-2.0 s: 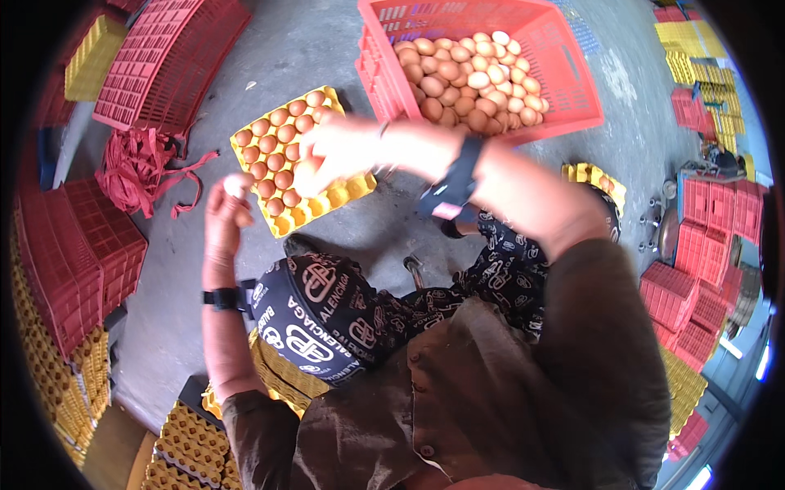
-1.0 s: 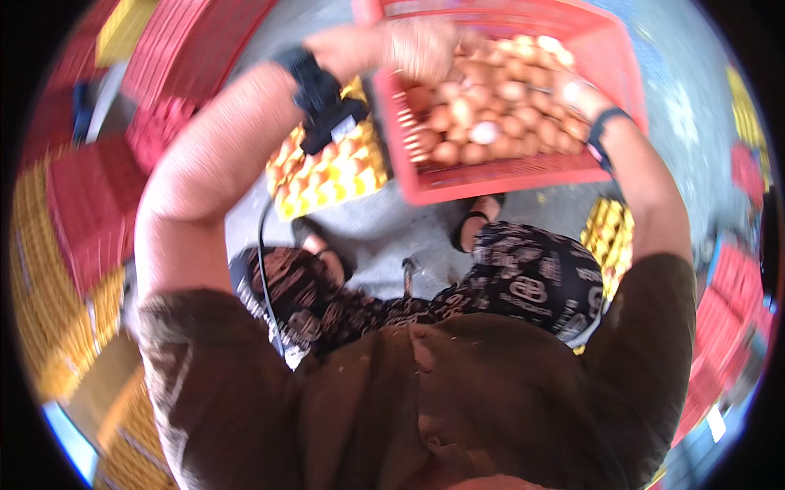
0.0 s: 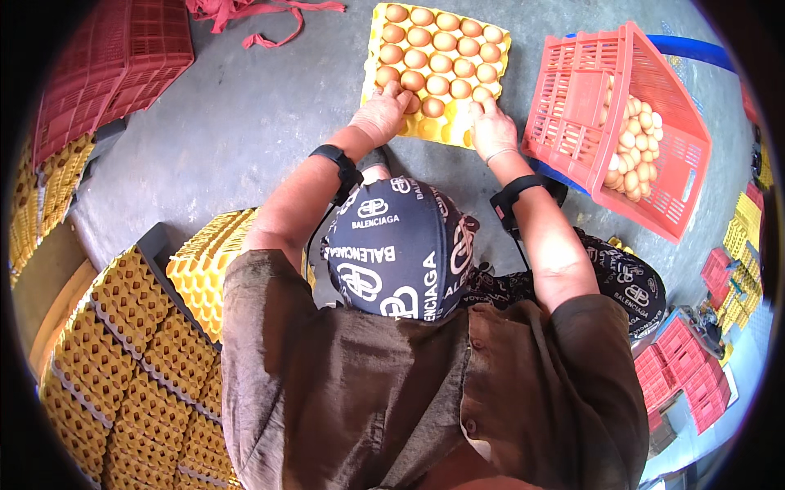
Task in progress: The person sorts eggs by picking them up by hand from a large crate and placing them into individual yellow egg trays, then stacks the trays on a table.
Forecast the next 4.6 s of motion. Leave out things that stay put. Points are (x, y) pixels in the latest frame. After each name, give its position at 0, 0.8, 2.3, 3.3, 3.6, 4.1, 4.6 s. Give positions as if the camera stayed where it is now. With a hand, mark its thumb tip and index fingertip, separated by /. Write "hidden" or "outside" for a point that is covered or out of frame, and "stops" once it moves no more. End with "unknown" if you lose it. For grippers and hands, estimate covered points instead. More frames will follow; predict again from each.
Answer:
handful of brown eggs: (402, 100) (422, 86) (601, 79) hidden hidden hidden hidden
handful of brown eggs: (481, 100) (472, 79) (645, 119) hidden hidden hidden hidden
handful of brown eggs: hidden hidden hidden (402, 75) (427, 78) (412, 78) (332, 87)
handful of brown eggs: hidden hidden hidden (483, 67) (487, 56) (464, 50) (430, 51)
left hand: (401, 116)/(408, 97) (431, 110)/(436, 101) (618, 95)/(624, 76) (401, 84)/(410, 69) (420, 89)/(426, 75) (419, 91)/(412, 72) (327, 74)/(343, 66)
right hand: (475, 117)/(474, 108) (469, 93)/(467, 80) (635, 112)/(629, 101) (483, 77)/(481, 62) (474, 70)/(475, 49) (450, 67)/(446, 52) (425, 49)/(432, 41)

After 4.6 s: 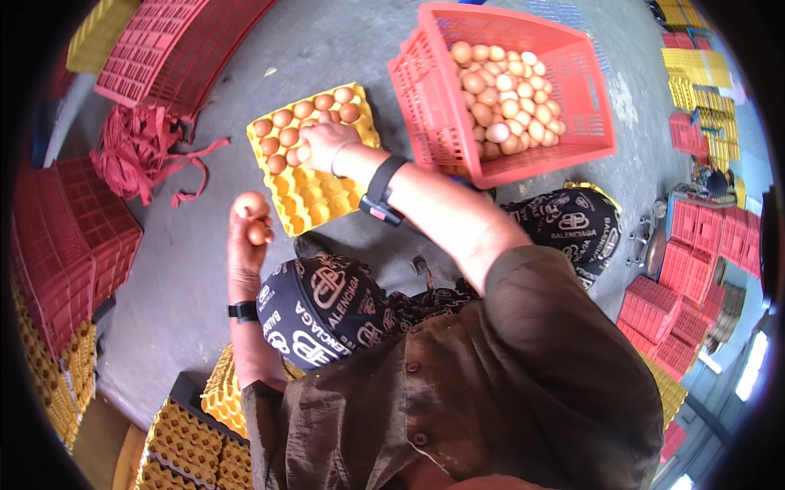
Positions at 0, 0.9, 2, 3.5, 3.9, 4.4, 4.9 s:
handful of brown eggs: (253, 217) (526, 140) hidden hidden hidden hidden hidden
handful of brown eggs: (307, 147) (535, 102) hidden hidden hidden hidden hidden
handful of brown eggs: hidden hidden (287, 143) (275, 91) (494, 131) hidden hidden
handful of brown eggs: hidden hidden (349, 102) (407, 24) (562, 103) hidden hidden
left hand: (243, 210)/(253, 196) (539, 147)/(542, 144) (303, 160)/(303, 149) (304, 80)/(302, 67) (506, 150)/(496, 128) (454, 59)/(459, 40) (296, 139)/(297, 128)
right hand: (302, 149)/(304, 137) (534, 103)/(528, 101) (351, 115)/(341, 99) (413, 41)/(407, 38) (561, 108)/(558, 105) (552, 78)/(542, 73) (340, 77)/(340, 68)

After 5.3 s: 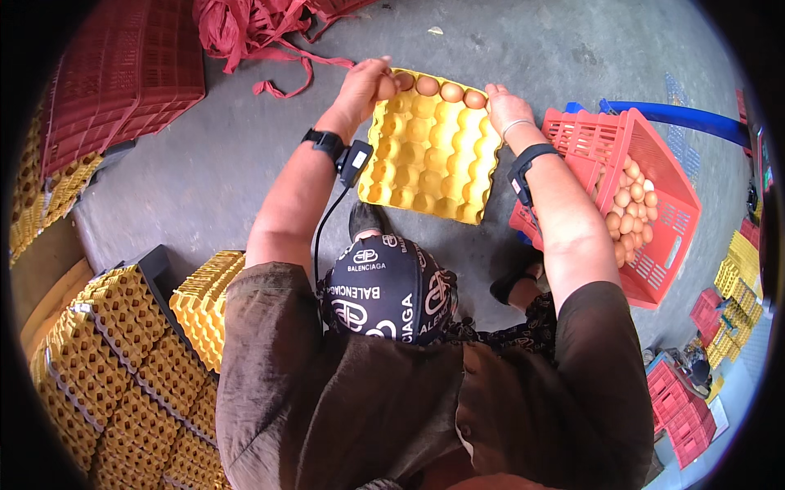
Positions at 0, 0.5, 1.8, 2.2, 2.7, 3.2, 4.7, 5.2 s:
yellow egg tray: (432, 145) (432, 145) (432, 145) (432, 145) (432, 132) (444, 128) (379, 87) (269, 149)
handful of brown eggs: (390, 85) (416, 82) (602, 215) (611, 185) hidden hidden hidden hidden
handful of brown eggs: (481, 100) (470, 94) (652, 218) (647, 221) hidden hidden hidden hidden
left hand: (393, 71)/(400, 72) (417, 95)/(422, 81) (606, 228)/(600, 199) (599, 187)/(611, 177) (423, 159)/(431, 135) (399, 182)/(405, 159) (351, 158)/(355, 136) (277, 216)/(275, 191)
right hand: (495, 106)/(491, 92) (478, 101)/(476, 83) (645, 201)/(645, 205) (643, 205)/(648, 205) (616, 400)/(639, 388) (578, 364)/(596, 357) outside (568, 457)/(585, 466)

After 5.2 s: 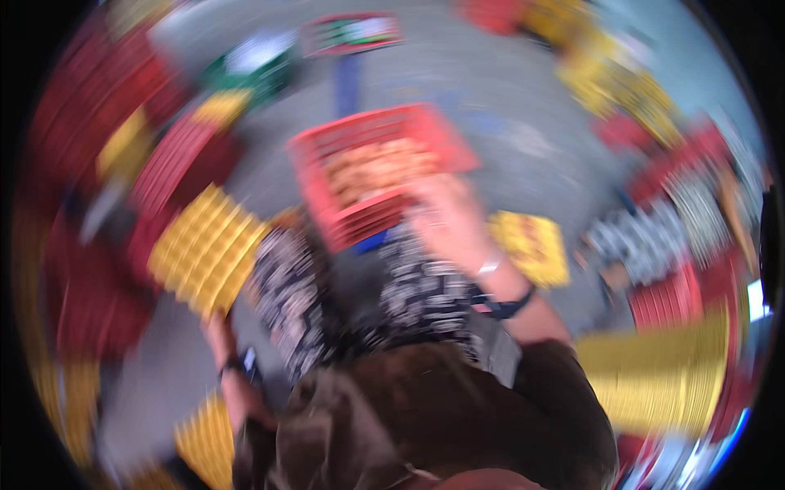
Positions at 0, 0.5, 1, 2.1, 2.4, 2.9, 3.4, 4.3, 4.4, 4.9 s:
yellow egg tray: (208, 251) (174, 350) (180, 421) (213, 427) (184, 377) stops
yellow egg tray: (285, 223) (285, 223) (285, 223) (285, 223) (308, 232) (305, 239) (300, 225) stops
handful of brown eggs: hidden hidden hidden hidden hidden (284, 271) (268, 277) (296, 261) (281, 266) (312, 144)
handful of brown eggs: hidden hidden hidden hidden hidden (340, 254) (317, 259) (330, 250) (327, 247) (403, 148)
left hand: (223, 294)/(219, 283) (214, 410)/(181, 407) (226, 470)/(209, 469) (239, 440)/(215, 447) (222, 320)/(214, 310) (280, 278)/(280, 271) (280, 283)/(276, 276) (300, 266)/(290, 259) (282, 265)/(278, 265) (314, 150)/(314, 143)
right hand: (420, 213)/(413, 187) (354, 224)/(341, 213) (353, 233)/(342, 224) (352, 250)/(346, 240) (347, 251)/(345, 239) (351, 257)/(348, 248) (323, 262)/(321, 259) (320, 258)/(321, 254) (314, 251)/(320, 248) (394, 156)/(397, 155)

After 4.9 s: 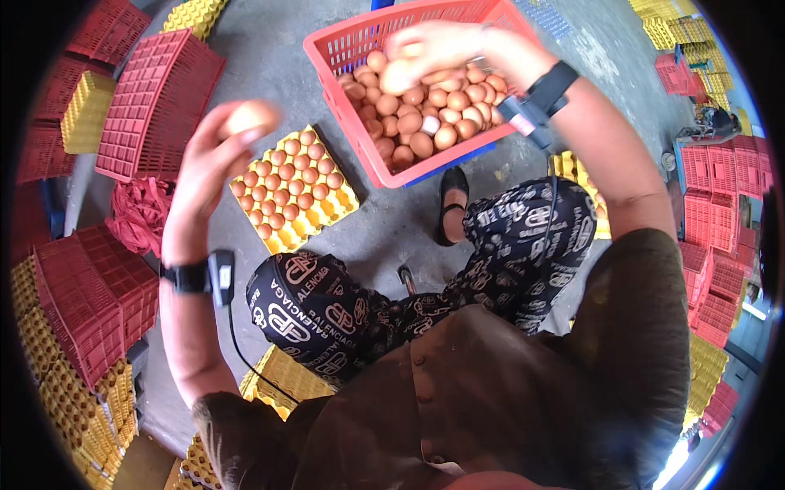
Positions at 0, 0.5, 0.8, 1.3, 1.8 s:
handful of brown eggs: (249, 121) (427, 115) hidden hidden hidden
handful of brown eggs: (405, 71) (509, 106) (488, 65) hidden hidden
left hand: (255, 137)/(252, 114) (437, 126)/(438, 104) (421, 99)/(425, 60) (258, 229)/(253, 212) (277, 232)/(272, 217)
right hand: (394, 94)/(397, 85) (506, 123)/(502, 104) (478, 76)/(484, 74) (480, 43)/(477, 35) (314, 219)/(312, 201)

